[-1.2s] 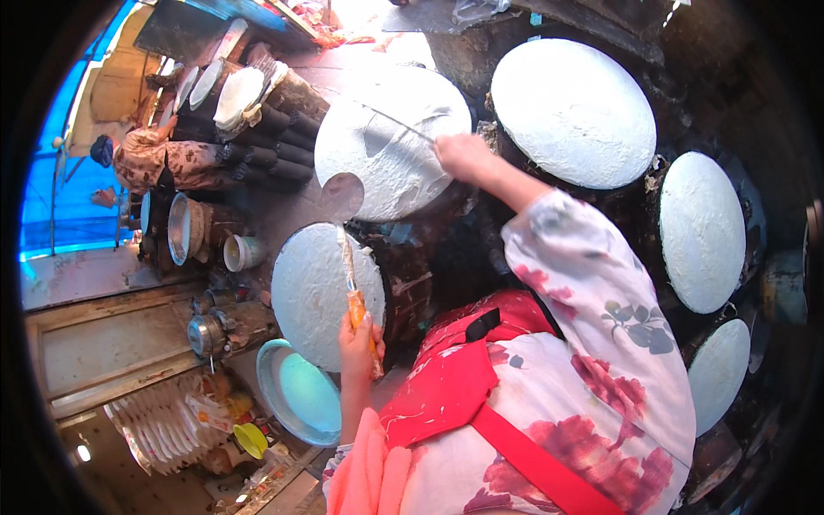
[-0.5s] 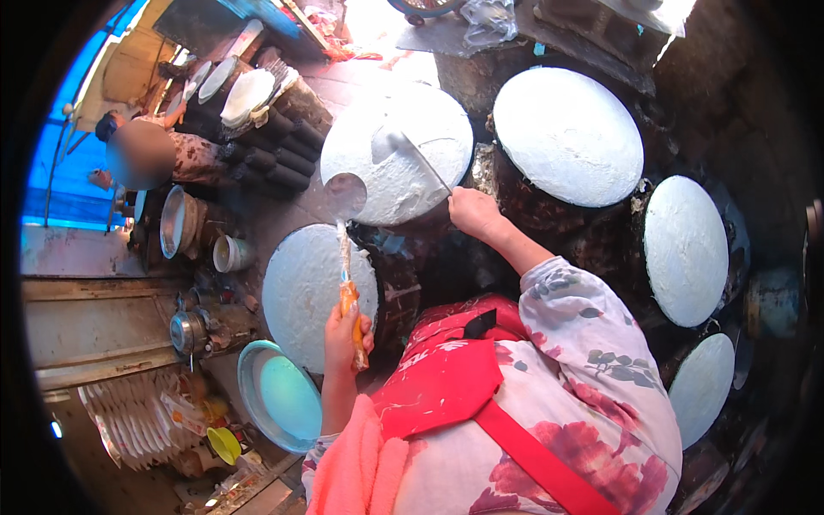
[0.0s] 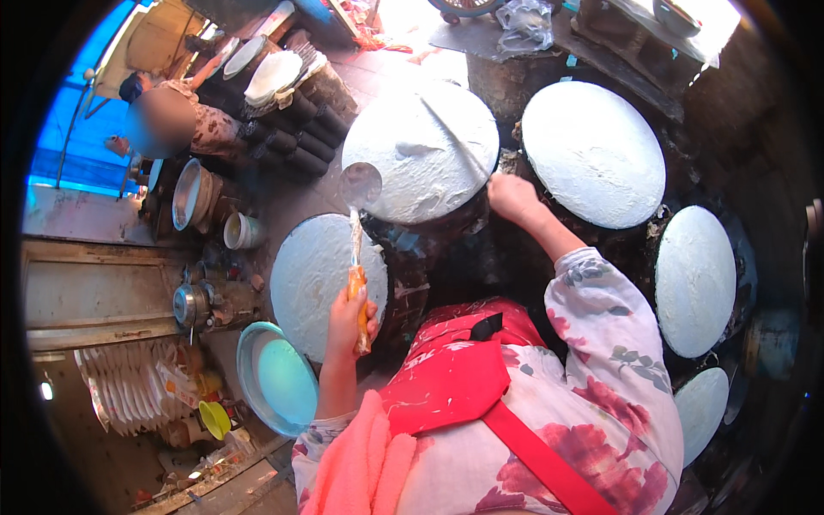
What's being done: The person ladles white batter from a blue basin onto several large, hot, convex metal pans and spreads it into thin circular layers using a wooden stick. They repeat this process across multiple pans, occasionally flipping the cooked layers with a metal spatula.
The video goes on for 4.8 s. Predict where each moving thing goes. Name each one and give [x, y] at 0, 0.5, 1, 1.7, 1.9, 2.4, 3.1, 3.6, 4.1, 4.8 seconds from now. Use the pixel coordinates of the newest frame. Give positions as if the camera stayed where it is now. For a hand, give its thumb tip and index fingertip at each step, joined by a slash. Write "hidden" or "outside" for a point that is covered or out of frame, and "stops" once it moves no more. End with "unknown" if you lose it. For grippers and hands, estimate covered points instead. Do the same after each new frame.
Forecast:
metal ladle with orange handle: [357, 259] [344, 245] [350, 247] [319, 257] [295, 260] [291, 301] [319, 267] [348, 244] [354, 233] [368, 202]
long flat wooden spreading stick: [463, 147] [435, 182] [430, 214] [343, 211] [442, 180] [439, 222] [473, 211] [486, 219] [483, 243] [502, 223]
left hand: [362, 289]/[366, 283] [351, 270]/[354, 268] [358, 269]/[360, 269] [310, 283]/[331, 267] [291, 291]/[310, 271] [290, 330]/[304, 311] [313, 297]/[336, 280] [338, 267]/[364, 256] [342, 255]/[367, 246] [356, 225]/[380, 216]
right hand: [493, 187]/[495, 191] [487, 204]/[493, 207] [453, 246]/[462, 251] [410, 250]/[414, 249] [471, 207]/[477, 210] [472, 236]/[482, 237] [511, 254]/[516, 255] [523, 267]/[529, 268] [516, 281]/[523, 279] [534, 277]/[539, 279]

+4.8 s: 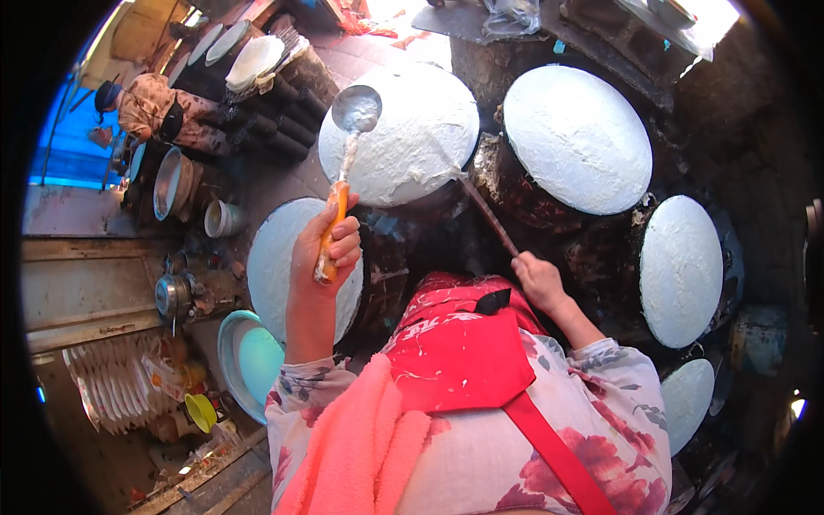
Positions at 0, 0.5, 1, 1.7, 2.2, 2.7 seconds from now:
metal ladle with orange handle: [342, 182] [359, 115] [409, 101] [384, 109] [375, 113] [345, 119]
long flat wooden spreading stick: [483, 206] [495, 158] [462, 121] [436, 122] [411, 129] [377, 87]
left hand: [330, 205]/[355, 197] [357, 131]/[371, 132] [421, 124]/[417, 124] [399, 132]/[393, 133] [395, 130]/[393, 133] [332, 132]/[355, 123]
right hand: [516, 262]/[520, 265] [511, 225]/[514, 235] [471, 150]/[466, 161] [441, 151]/[439, 160] [416, 157]/[414, 170] [406, 135]/[409, 139]

